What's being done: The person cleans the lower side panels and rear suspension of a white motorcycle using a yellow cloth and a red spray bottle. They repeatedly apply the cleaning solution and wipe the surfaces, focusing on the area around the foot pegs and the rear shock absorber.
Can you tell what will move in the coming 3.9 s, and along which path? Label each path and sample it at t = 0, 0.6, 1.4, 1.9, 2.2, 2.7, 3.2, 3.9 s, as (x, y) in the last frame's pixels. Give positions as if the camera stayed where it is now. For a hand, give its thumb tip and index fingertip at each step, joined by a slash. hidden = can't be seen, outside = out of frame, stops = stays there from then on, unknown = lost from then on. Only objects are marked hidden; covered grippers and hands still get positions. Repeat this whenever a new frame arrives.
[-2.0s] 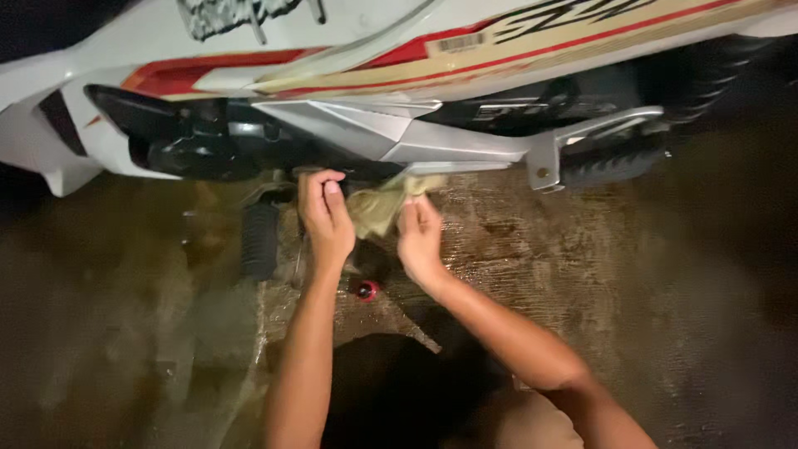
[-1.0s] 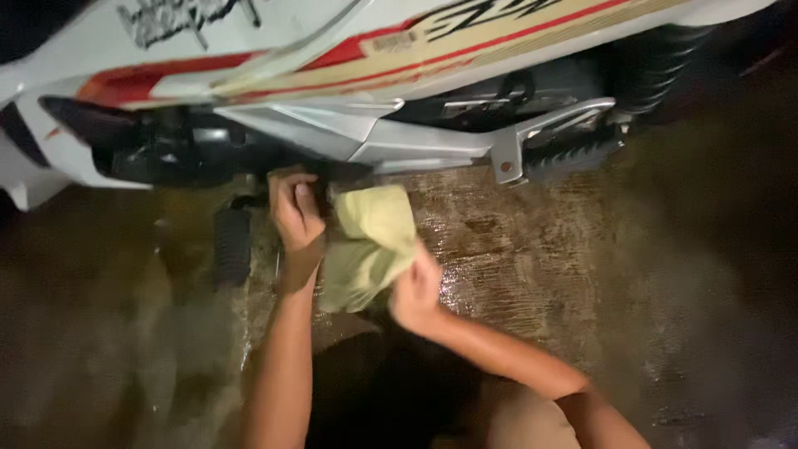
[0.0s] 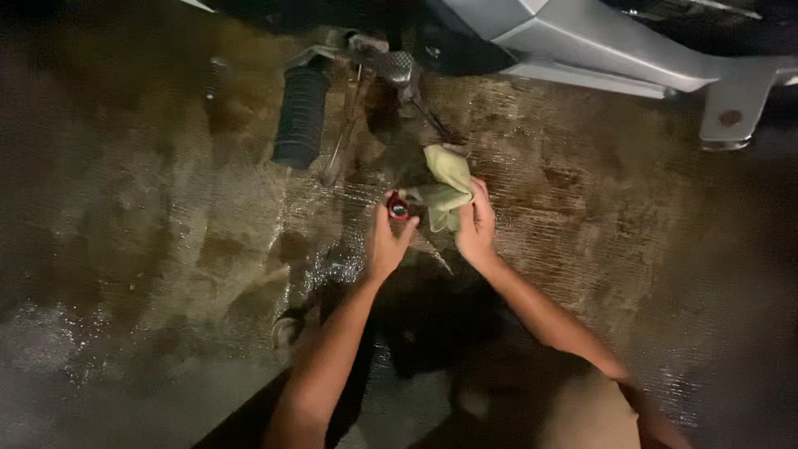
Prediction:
yellow cloth: (446, 187) (520, 169) (532, 174) (504, 173) (545, 147) (479, 185) (459, 167) (420, 162)
red spray bottle: (399, 211) (409, 210) (422, 180) (410, 182) (399, 191) (386, 195) (383, 188) (383, 188)
left hand: (415, 214)/(389, 186) (436, 216)/(385, 183) (431, 168)/(412, 136) (424, 175)/(391, 149) (412, 188)/(394, 174) (401, 190)/(381, 166) (462, 229)/(461, 230) (365, 180)/(406, 146)
right hand: (463, 190)/(458, 172) (551, 186)/(553, 164) (564, 188)/(565, 165) (533, 182)/(535, 160) (533, 178)/(539, 158) (491, 197)/(505, 173) (465, 195)/(478, 176) (458, 209)/(465, 193)

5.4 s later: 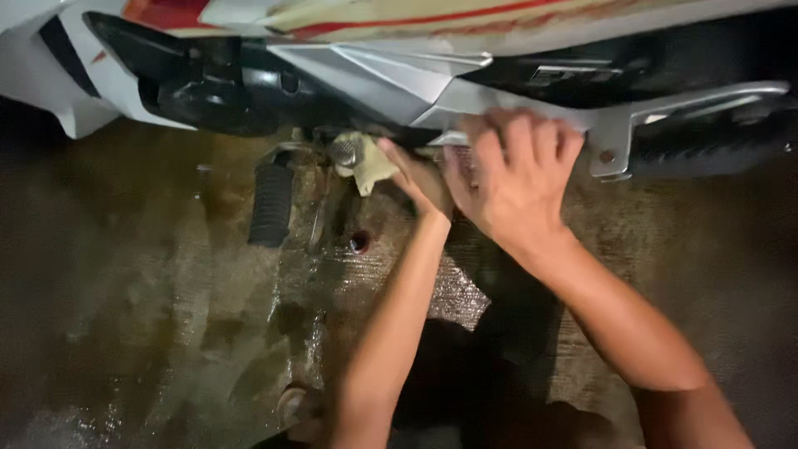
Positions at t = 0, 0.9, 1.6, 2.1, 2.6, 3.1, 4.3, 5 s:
yellow cloth: (369, 163) (405, 155) (394, 163) (390, 156) (390, 156) (366, 156) (371, 160) (376, 154)
left hand: (387, 148)/(384, 140) (455, 162)/(437, 140) (420, 164)/(413, 149) (371, 143)/(386, 127) (394, 155)/(408, 138) (363, 159)/(364, 158) (383, 165)/(383, 161) (388, 156)/(397, 157)
right hand: (456, 149)/(475, 116) (439, 130)/(498, 98) (437, 126)/(498, 92) (441, 128)/(494, 86) (437, 125)/(494, 91) (442, 124)/(494, 87) (432, 133)/(489, 97) (437, 123)/(497, 89)

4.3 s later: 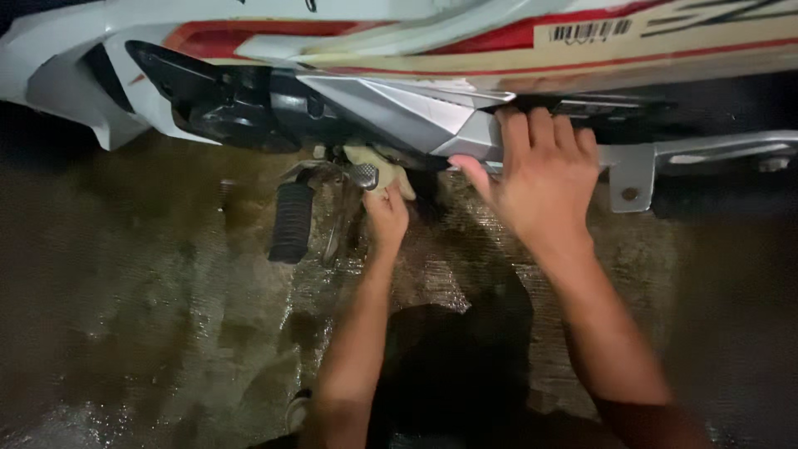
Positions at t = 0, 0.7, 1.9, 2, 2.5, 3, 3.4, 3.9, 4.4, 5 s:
yellow cloth: (380, 172) (386, 167) (428, 191) (422, 189) (490, 204) (480, 193) (454, 188) (457, 208) (355, 236) (338, 233)
red spray bottle: (371, 254) (371, 254) (371, 254) (371, 254) (371, 254) (371, 254) (371, 254) (371, 254) (378, 257) (387, 262)
black folding passenger foot peg: (726, 196) (726, 196) (726, 196) (726, 196) (726, 196) (700, 186) (595, 236) (574, 248) stops
left hand: (392, 178)/(393, 174) (398, 169)/(407, 171) (420, 181)/(438, 171) (416, 180)/(431, 167) (478, 188)/(497, 182) (472, 186)/(486, 174) (458, 180)/(476, 174) (460, 207)/(473, 200) (348, 248)/(348, 218) (351, 242)/(349, 232)
right hand: (448, 156)/(508, 122) (453, 147)/(517, 115) (539, 224)/(545, 211) (534, 222)/(542, 208) (583, 233)/(593, 210) (655, 204)/(686, 179) (544, 256)/(620, 252) (564, 253)/(591, 237) (370, 288)/(378, 234) (390, 282)/(394, 254)

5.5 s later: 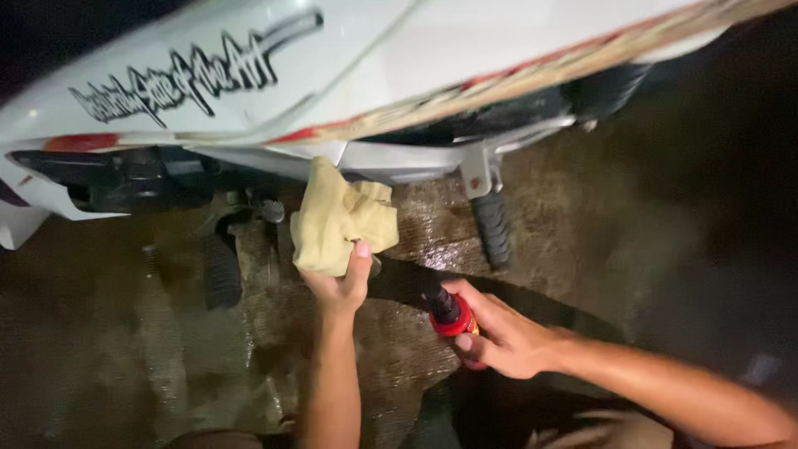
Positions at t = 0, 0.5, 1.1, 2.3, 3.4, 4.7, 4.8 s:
yellow cloth: (340, 221) (403, 198) (388, 226) (386, 214) (454, 247) (532, 161) (533, 147)
red spray bottle: (454, 321) (625, 252) (585, 243) (608, 191) (503, 241) (526, 248) (526, 248)
left hand: (366, 239)/(334, 203) (453, 218)/(433, 206) (433, 238)/(412, 229) (420, 227)/(395, 213) (466, 241)/(430, 235) (468, 131)/(457, 122) (446, 125)/(429, 137)
right hand: (451, 336)/(433, 296) (574, 270)/(611, 199) (537, 249)/(554, 200) (557, 200)/(562, 160) (484, 258)/(494, 219) (562, 154)/(541, 144) (564, 165)/(542, 146)

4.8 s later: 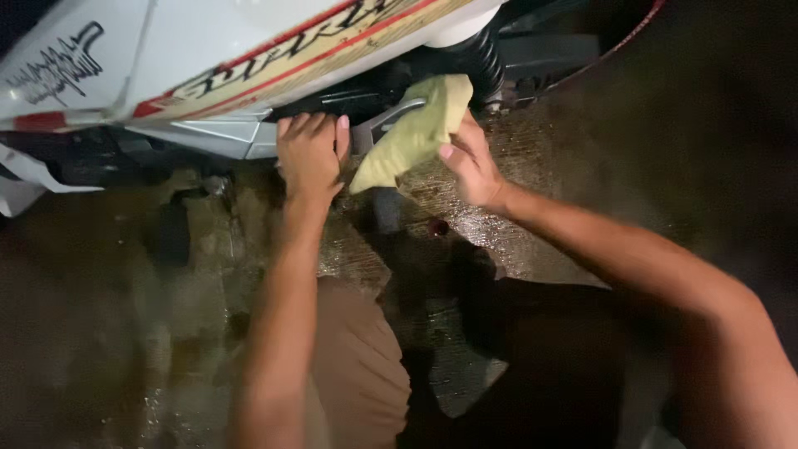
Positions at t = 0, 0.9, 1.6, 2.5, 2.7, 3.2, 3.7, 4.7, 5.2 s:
yellow cloth: (416, 132) (410, 112) (424, 107) (423, 106) (412, 114) (427, 122) (404, 168) (436, 101) (432, 116)
right hand: (444, 146)/(426, 131) (391, 124)/(390, 118) (415, 112)/(417, 96) (409, 126)/(401, 123) (411, 140)/(406, 128) (439, 143)/(416, 147) (406, 170)/(390, 171) (456, 113)/(439, 92) (457, 125)/(439, 116)

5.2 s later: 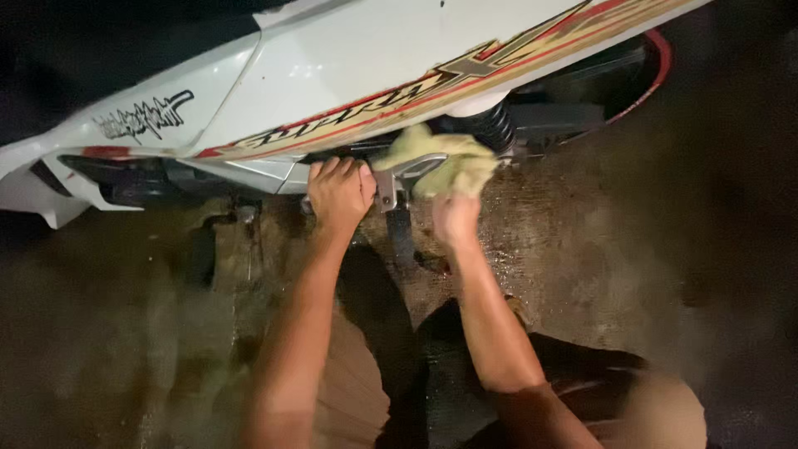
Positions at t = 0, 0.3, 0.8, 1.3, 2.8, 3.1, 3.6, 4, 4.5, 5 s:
yellow cloth: (443, 160) (441, 153) (433, 154) (448, 156) (427, 160) (436, 157) (425, 154) (415, 153) (423, 146) (420, 143)
right hand: (465, 169)/(448, 159) (438, 170)/(433, 167) (442, 167)/(425, 163) (469, 161)/(475, 149) (432, 178)/(423, 181) (451, 171)/(446, 160) (436, 172)/(429, 160) (442, 160)/(424, 159) (431, 163)/(447, 138) (434, 157)/(422, 155)

